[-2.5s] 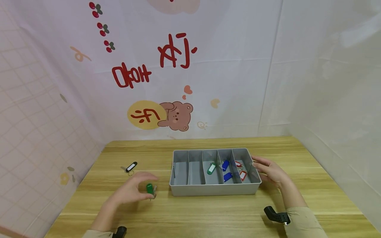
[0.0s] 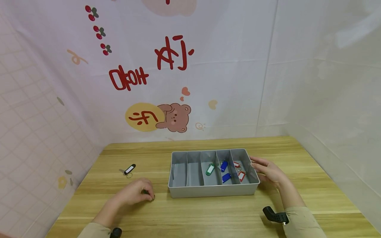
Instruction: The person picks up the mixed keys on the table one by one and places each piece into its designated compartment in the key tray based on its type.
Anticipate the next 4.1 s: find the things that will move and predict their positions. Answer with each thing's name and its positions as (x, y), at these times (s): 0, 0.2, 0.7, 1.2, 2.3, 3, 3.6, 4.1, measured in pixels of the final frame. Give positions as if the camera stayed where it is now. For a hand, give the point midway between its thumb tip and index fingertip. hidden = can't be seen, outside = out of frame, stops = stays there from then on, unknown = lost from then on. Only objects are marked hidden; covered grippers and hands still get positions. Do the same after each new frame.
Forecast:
key with green tag: (146, 192) (146, 191) (149, 191) (155, 192) (156, 177) (163, 174) (172, 170) (182, 168)
left hand: (153, 202) (153, 199) (153, 191) (155, 186) (154, 173) (161, 168) (172, 163) (182, 162)

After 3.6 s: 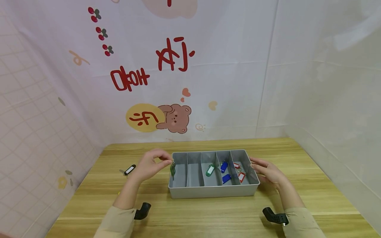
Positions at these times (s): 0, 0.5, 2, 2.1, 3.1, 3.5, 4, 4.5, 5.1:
key with green tag: (173, 170) (182, 168) (212, 169) (212, 169) (215, 171) (213, 174) (211, 181) stops
left hand: (172, 163) (182, 162) (214, 162) (214, 162) (217, 164) (216, 167) (216, 167) (215, 164) (215, 161)

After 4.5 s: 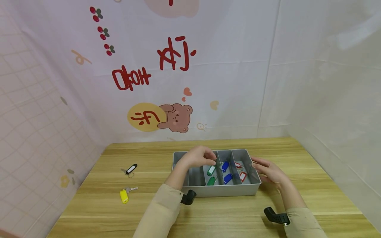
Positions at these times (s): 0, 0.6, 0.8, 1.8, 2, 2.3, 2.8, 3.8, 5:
left hand: (216, 163) (216, 161) (214, 160) (203, 160) (199, 160) (192, 160) (182, 162) (163, 166) (136, 176)

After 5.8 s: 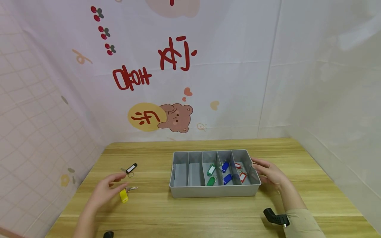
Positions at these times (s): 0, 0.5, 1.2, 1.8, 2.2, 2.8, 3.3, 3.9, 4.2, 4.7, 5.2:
key with yellow tag: (125, 194) (125, 194) (125, 194) (125, 194) (126, 196) (125, 194) (125, 189) (134, 184) (137, 182) (144, 177) (153, 173)
left hand: (126, 181) (124, 186) (124, 189) (124, 190) (124, 191) (123, 188) (124, 182) (132, 177) (135, 175) (142, 171) (151, 167)

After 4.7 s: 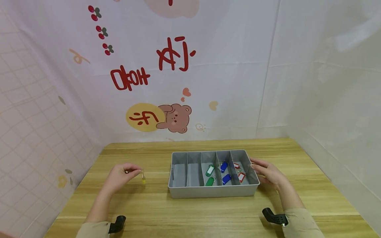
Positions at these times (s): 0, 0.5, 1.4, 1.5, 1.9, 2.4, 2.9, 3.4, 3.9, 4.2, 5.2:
key with yellow tag: (143, 178) (152, 174) (167, 166) (168, 166) (176, 165) (186, 165) (193, 165) (195, 164) (193, 162) (192, 164) (194, 172)
left hand: (141, 172) (150, 168) (165, 161) (167, 160) (175, 158) (186, 156) (194, 157) (197, 156) (195, 155) (195, 158) (196, 163)

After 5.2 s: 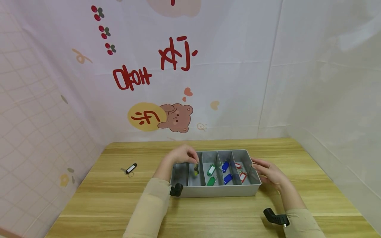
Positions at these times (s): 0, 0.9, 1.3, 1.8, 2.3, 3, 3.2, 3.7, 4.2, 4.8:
left hand: (198, 163) (194, 154) (191, 149) (187, 148) (180, 146) (162, 150) (158, 150) (149, 154) (138, 156) (131, 161)

